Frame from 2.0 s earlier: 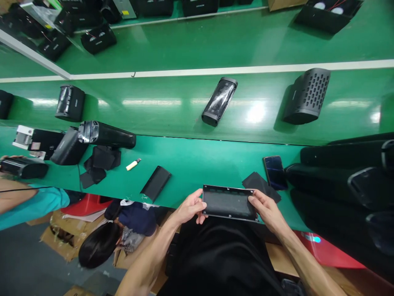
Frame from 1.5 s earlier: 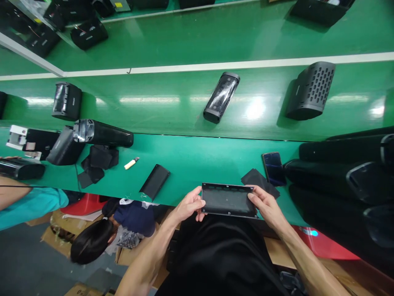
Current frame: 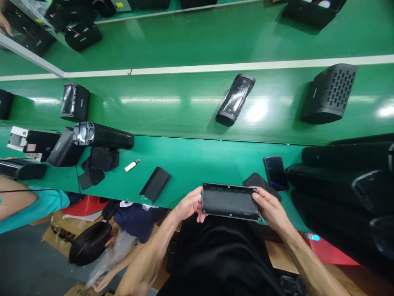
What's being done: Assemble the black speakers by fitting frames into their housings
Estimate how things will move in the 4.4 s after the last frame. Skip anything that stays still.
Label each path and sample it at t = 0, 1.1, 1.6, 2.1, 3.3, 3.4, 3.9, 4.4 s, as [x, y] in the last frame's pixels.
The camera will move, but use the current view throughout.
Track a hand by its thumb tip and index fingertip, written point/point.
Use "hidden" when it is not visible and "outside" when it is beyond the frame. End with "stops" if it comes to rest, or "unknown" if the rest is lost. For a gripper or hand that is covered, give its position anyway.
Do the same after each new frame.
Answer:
black speaker housing: [235, 99] [256, 93] [242, 139] [227, 186] [226, 184] [225, 178] [233, 209] [227, 205]
black perforated grille frame: [230, 202] [192, 178] [201, 184] [207, 190] [214, 187] [214, 183] [228, 222] [226, 218]
left hand: [200, 194]/[209, 198] [176, 171]/[204, 172] [187, 177]/[214, 175] [204, 186]/[220, 175] [215, 182]/[216, 170] [215, 181]/[214, 171] [211, 206]/[206, 177] [207, 198]/[201, 186]
right hand: [252, 194]/[246, 192] [262, 101]/[255, 98] unknown

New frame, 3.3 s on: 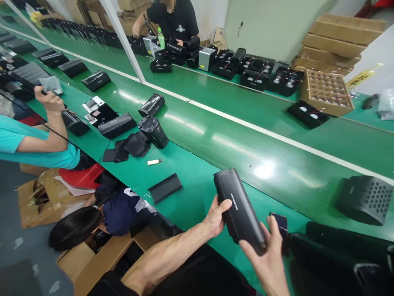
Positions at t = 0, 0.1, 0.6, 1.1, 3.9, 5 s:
black speaker housing: [241, 209] [240, 205] [238, 238] [230, 234] [231, 231] [227, 238]
black perforated grille frame: [225, 209] [226, 206] [233, 248] [229, 245] [230, 243] [227, 242]
left hand: [232, 203]/[231, 196] [231, 203]/[228, 196] [218, 224]/[218, 200] [213, 218]/[207, 206] [211, 219]/[210, 211] [211, 211]/[205, 215]
right hand: [240, 229]/[267, 212] [239, 230]/[265, 220] [255, 266]/[255, 247] [246, 248]/[245, 238] [246, 246]/[244, 239] [238, 240]/[236, 247]

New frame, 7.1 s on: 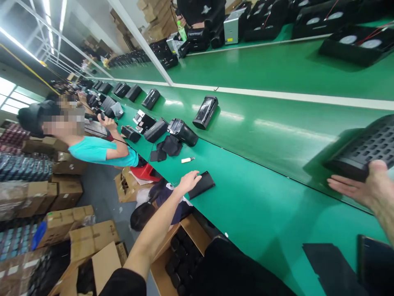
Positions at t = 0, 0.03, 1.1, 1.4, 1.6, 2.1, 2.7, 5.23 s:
black speaker housing: [363, 153] [363, 154] outside stops
black speaker housing: [206, 112] [206, 112] [206, 112] [206, 112] [206, 112] [206, 112] [206, 112] [253, 126]
black perforated grille frame: [374, 148] [375, 150] outside stops
black perforated grille frame: [201, 184] [201, 184] [269, 232] [278, 248] [276, 252] [275, 254] [275, 247] [205, 206]
left hand: [201, 177]/[199, 174] [202, 177]/[201, 175] [239, 203]/[238, 210] [249, 212]/[247, 214] [249, 217]/[247, 216] [248, 227]/[246, 216] [246, 221]/[248, 215] [186, 198]/[211, 183]
right hand: [367, 166]/[362, 168] [370, 168]/[363, 170] [307, 252]/[299, 253] unknown

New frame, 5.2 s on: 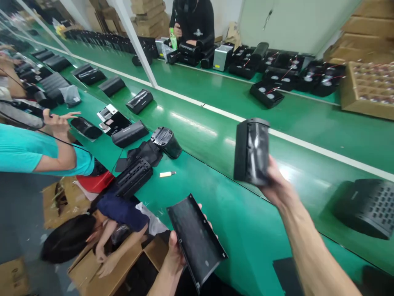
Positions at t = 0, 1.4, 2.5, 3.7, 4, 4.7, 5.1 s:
black speaker housing: [252, 152] [274, 288] [282, 293] [252, 286] [250, 283] [296, 295] outside
black perforated grille frame: [196, 239] [244, 257] [252, 288] [239, 283] [238, 281] [253, 281] outside
left hand: [172, 230]/[199, 206] [251, 252]/[259, 228] [238, 245]/[234, 214] [223, 243]/[216, 243] [222, 239]/[213, 240] [246, 241]/[238, 219] [231, 272]/[227, 231]
right hand: [265, 163]/[256, 154] [266, 263]/[283, 230] outside/[296, 284] [264, 276]/[261, 276] [265, 272]/[262, 274] outside/[274, 252] outside/[288, 292]

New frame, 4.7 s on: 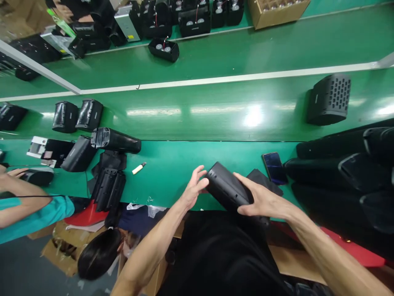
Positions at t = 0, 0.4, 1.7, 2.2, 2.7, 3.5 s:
black speaker housing: [233, 191] [229, 200] [224, 199] [225, 203] [222, 204] [221, 201]
black perforated grille frame: [223, 202] [226, 223] [224, 213] [225, 211] [225, 211] [227, 207]
left hand: [207, 180]/[205, 170] [203, 206]/[200, 183] [204, 191]/[203, 191] unknown
right hand: [240, 209]/[233, 175] [251, 223]/[252, 194] [239, 200]/[241, 195] [238, 198]/[240, 197] [238, 198]/[241, 198] [239, 197]/[241, 202]

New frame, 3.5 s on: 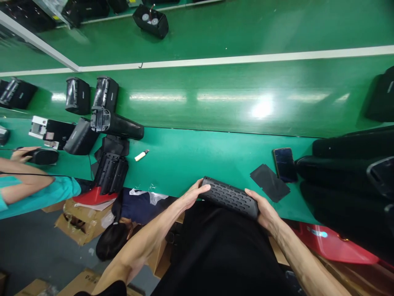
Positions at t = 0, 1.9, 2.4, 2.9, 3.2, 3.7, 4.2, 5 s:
black speaker housing: [230, 197] [307, 86] stops
black perforated grille frame: [230, 199] [312, 80] stops
black perforated grille frame: hidden [101, 178] [101, 178] [114, 172] [117, 170] [203, 171] [203, 157] [180, 155]
black perforated grille frame: hidden hidden hidden [114, 169] [118, 163] [208, 160] [209, 150] [196, 139]
left hand: [210, 185]/[210, 181] [112, 138]/[91, 142] unknown
right hand: [243, 190]/[244, 195] [262, 143]/[261, 147] unknown

